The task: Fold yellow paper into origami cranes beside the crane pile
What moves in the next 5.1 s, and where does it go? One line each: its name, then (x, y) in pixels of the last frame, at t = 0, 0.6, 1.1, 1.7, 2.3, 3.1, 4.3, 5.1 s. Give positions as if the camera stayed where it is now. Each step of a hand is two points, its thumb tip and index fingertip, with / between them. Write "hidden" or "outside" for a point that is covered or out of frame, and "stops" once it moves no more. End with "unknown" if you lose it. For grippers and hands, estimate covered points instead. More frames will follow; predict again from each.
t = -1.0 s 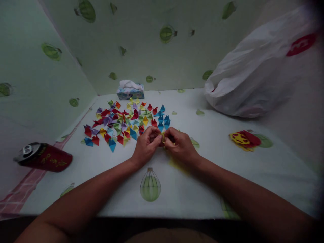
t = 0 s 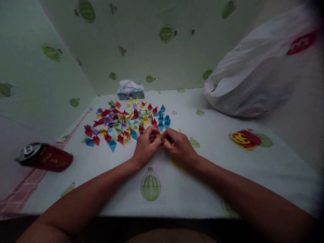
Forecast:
right hand: (165, 140)/(167, 142) (164, 141)/(164, 143) (164, 137)/(172, 143) (167, 138)/(168, 141) (162, 137)/(166, 140) (165, 131)/(164, 135) (163, 136)/(166, 139) (162, 136)/(167, 140)

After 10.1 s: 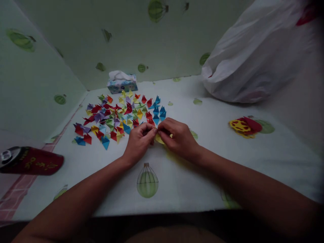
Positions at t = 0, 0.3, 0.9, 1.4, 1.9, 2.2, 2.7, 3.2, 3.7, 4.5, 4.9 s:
right hand: (161, 131)/(160, 135) (161, 130)/(158, 134) (160, 131)/(155, 136) (156, 128)/(160, 132) (155, 133)/(160, 134) (156, 131)/(162, 133) (156, 129)/(160, 132) (156, 130)/(161, 134) (154, 129)/(162, 133) (158, 125)/(163, 130) (157, 126)/(162, 131)

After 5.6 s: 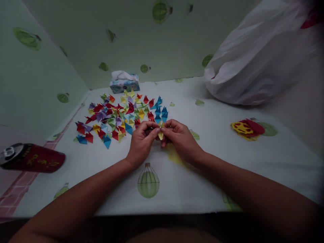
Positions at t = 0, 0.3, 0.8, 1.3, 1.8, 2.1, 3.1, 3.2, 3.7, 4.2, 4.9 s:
left hand: (161, 129)/(158, 128) (163, 132)/(159, 126) (160, 127)/(157, 129) (159, 126)/(155, 131) (162, 128)/(158, 128) (159, 126)/(158, 125) (155, 125)/(156, 126) (156, 126)/(156, 126) (158, 125)/(157, 126) stops
right hand: (159, 128)/(164, 129) (159, 127)/(166, 129) (155, 132)/(163, 135) (157, 135)/(163, 136) (160, 125)/(164, 128) (162, 122)/(164, 129) (159, 127)/(161, 128) (159, 129)/(161, 129) (161, 126)/(161, 131) (158, 127)/(160, 133) (158, 127)/(162, 134)

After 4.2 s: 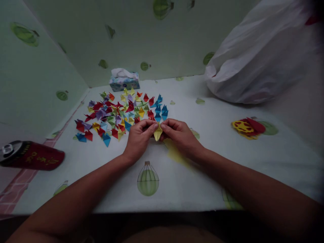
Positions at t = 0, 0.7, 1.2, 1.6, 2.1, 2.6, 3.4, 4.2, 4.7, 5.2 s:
left hand: (160, 124)/(158, 126) (159, 124)/(159, 126) (160, 123)/(161, 125) (161, 124)/(160, 126) (161, 125)/(159, 127) (162, 125)/(160, 128) (164, 128)/(160, 128) stops

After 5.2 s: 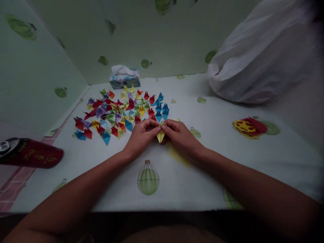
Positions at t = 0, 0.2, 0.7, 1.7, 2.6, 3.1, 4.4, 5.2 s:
left hand: (166, 128)/(160, 129) (166, 127)/(160, 127) (163, 124)/(160, 128) (160, 123)/(157, 126) (163, 125)/(159, 121) (163, 124)/(158, 124) (156, 122)/(155, 123) (157, 123)/(154, 123)

